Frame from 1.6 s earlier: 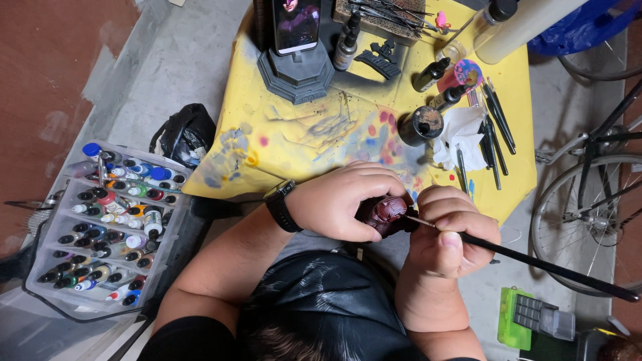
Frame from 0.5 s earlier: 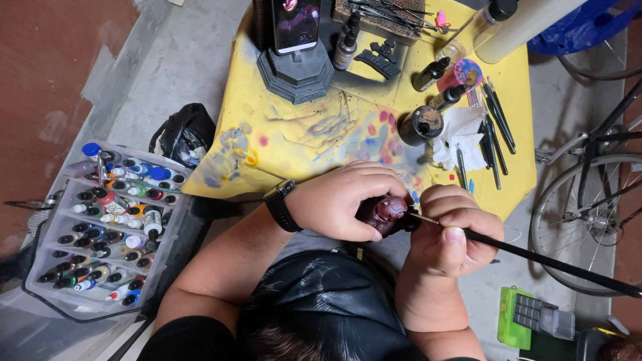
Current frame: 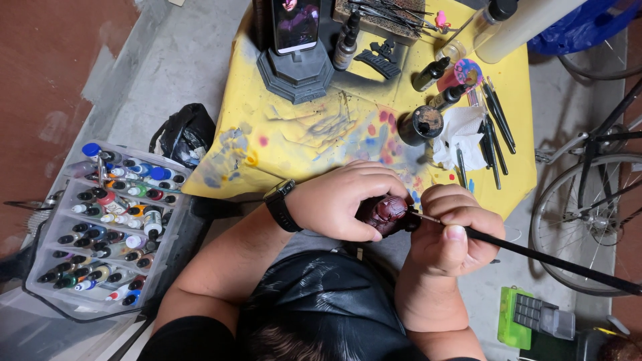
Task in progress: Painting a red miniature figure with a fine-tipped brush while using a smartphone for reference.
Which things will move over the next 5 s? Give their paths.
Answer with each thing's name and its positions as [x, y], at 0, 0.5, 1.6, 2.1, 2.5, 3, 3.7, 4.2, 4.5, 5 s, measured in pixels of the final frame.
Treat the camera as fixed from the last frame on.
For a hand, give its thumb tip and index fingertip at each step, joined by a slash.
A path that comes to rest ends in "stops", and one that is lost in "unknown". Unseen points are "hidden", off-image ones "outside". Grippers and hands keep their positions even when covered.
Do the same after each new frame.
dark red miniature figure: [386, 214] [386, 214] [387, 214] [387, 214] [387, 214] [387, 214] [387, 214] [387, 213] [388, 212] [395, 176]
long black fine-tipped paintbrush: [527, 252] [525, 256] [526, 253] [528, 251] [528, 250] [528, 249] [529, 248] [530, 247] [533, 246] [504, 274]
left hand: [379, 238]/[403, 201] [379, 238]/[401, 201] [379, 237]/[402, 202] [379, 238]/[403, 202] [379, 237]/[404, 202] [378, 238]/[404, 203] [380, 238]/[406, 203] [379, 237]/[405, 202] [379, 237]/[406, 201] [391, 198]/[404, 153]
right hand: [452, 225]/[449, 223] [449, 232]/[447, 228] [450, 228]/[447, 225] [451, 226]/[450, 224] [453, 225]/[450, 224] [454, 223]/[450, 223] [455, 221]/[451, 223] [456, 221]/[451, 222] [460, 222]/[455, 222] [465, 234]/[472, 226]

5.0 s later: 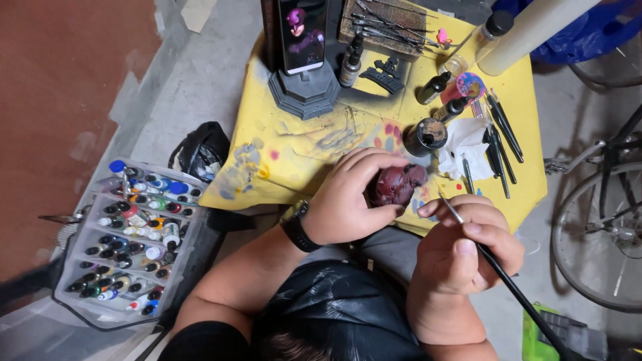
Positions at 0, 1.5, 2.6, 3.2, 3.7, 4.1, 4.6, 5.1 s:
dark red miniature figure: [397, 186] [389, 173] stops
long black fine-tipped paintbrush: [504, 278] [441, 274] stops
left hand: [394, 207]/[404, 163] [393, 193]/[389, 148] [394, 192]/[389, 147] [397, 191]/[390, 148] [397, 192]/[390, 149] [405, 193]/[389, 150] [395, 193]/[391, 149] [395, 193]/[394, 147]
right hand: [465, 239]/[471, 232] [404, 231]/[410, 223] stops

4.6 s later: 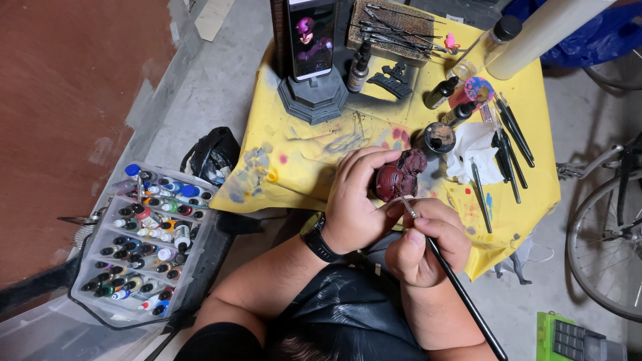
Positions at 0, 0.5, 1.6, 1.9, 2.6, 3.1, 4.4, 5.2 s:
dark red miniature figure: [398, 176] [400, 176] [401, 176] [400, 174] [401, 176] [400, 176] [401, 177] [361, 164]
left hand: [402, 195]/[398, 151] [402, 194]/[401, 149] [418, 192]/[401, 151] [420, 193]/[399, 148] [400, 198]/[401, 151] [401, 197]/[401, 153] [410, 199]/[404, 154] [358, 176]/[353, 129]
right hand: [415, 233]/[421, 226] [411, 232]/[416, 224] [416, 233]/[422, 228] [425, 238]/[429, 231] [415, 221]/[420, 217] [414, 222]/[419, 218] [415, 237]/[416, 232] [428, 248]/[425, 239]

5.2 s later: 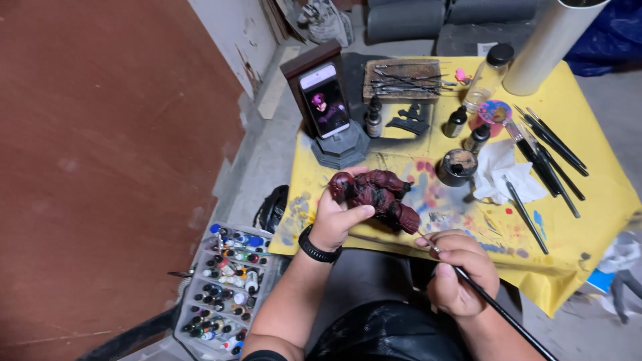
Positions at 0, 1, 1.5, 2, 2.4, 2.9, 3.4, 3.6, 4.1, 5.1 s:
dark red miniature figure: [375, 198] [345, 182] [347, 177] [344, 177] [345, 175] stops
long black fine-tipped paintbrush: [485, 297] [541, 248] [546, 232] [552, 207] [534, 177] [518, 177] [526, 179] [519, 178] [538, 185] [530, 183]
left hand: [373, 208]/[365, 170] [354, 182]/[334, 161] [355, 179]/[340, 157] [354, 180]/[338, 156] [357, 180]/[337, 157] [360, 179]/[340, 160] [352, 180]/[337, 160] [353, 180]/[338, 158] [352, 176]/[340, 161] [350, 183]/[337, 163]
right hand: [444, 267]/[441, 258] [505, 228]/[498, 225] [514, 214]/[515, 210] [522, 187]/[519, 185] [502, 163]/[501, 167] [485, 166]/[485, 173] [497, 168]/[489, 177] [496, 167]/[492, 176] [503, 172]/[492, 180] [498, 172]/[499, 174]

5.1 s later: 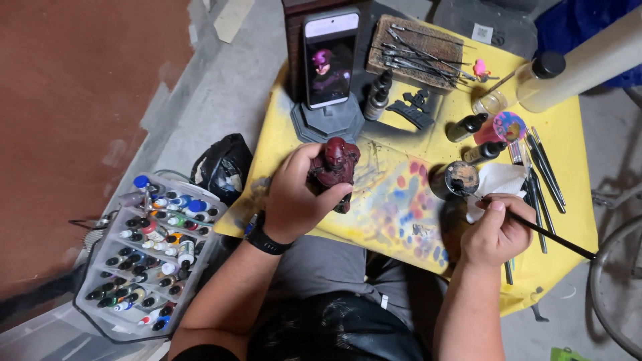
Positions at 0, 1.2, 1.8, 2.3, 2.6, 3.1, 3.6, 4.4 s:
dark red miniature figure: [335, 171] [354, 225] [369, 293] [373, 291] [378, 283] [388, 280] [395, 275] [404, 269]
long black fine-tipped paintbrush: [529, 224] [542, 237] outside outside [504, 342] [504, 330] [511, 322] [535, 309]
left hand: [344, 188]/[331, 156] [339, 237]/[347, 190] [348, 276]/[398, 272] [354, 272]/[404, 265] [359, 264]/[406, 250] [367, 268]/[407, 248] [379, 272]/[408, 229] [386, 282]/[410, 233]
right hand: [500, 202]/[499, 204] [526, 211]/[531, 208] [473, 336]/[464, 320] [465, 325]/[466, 316] [461, 308]/[462, 298] [461, 294]/[463, 284] [471, 287]/[471, 278] [497, 284]/[496, 273]

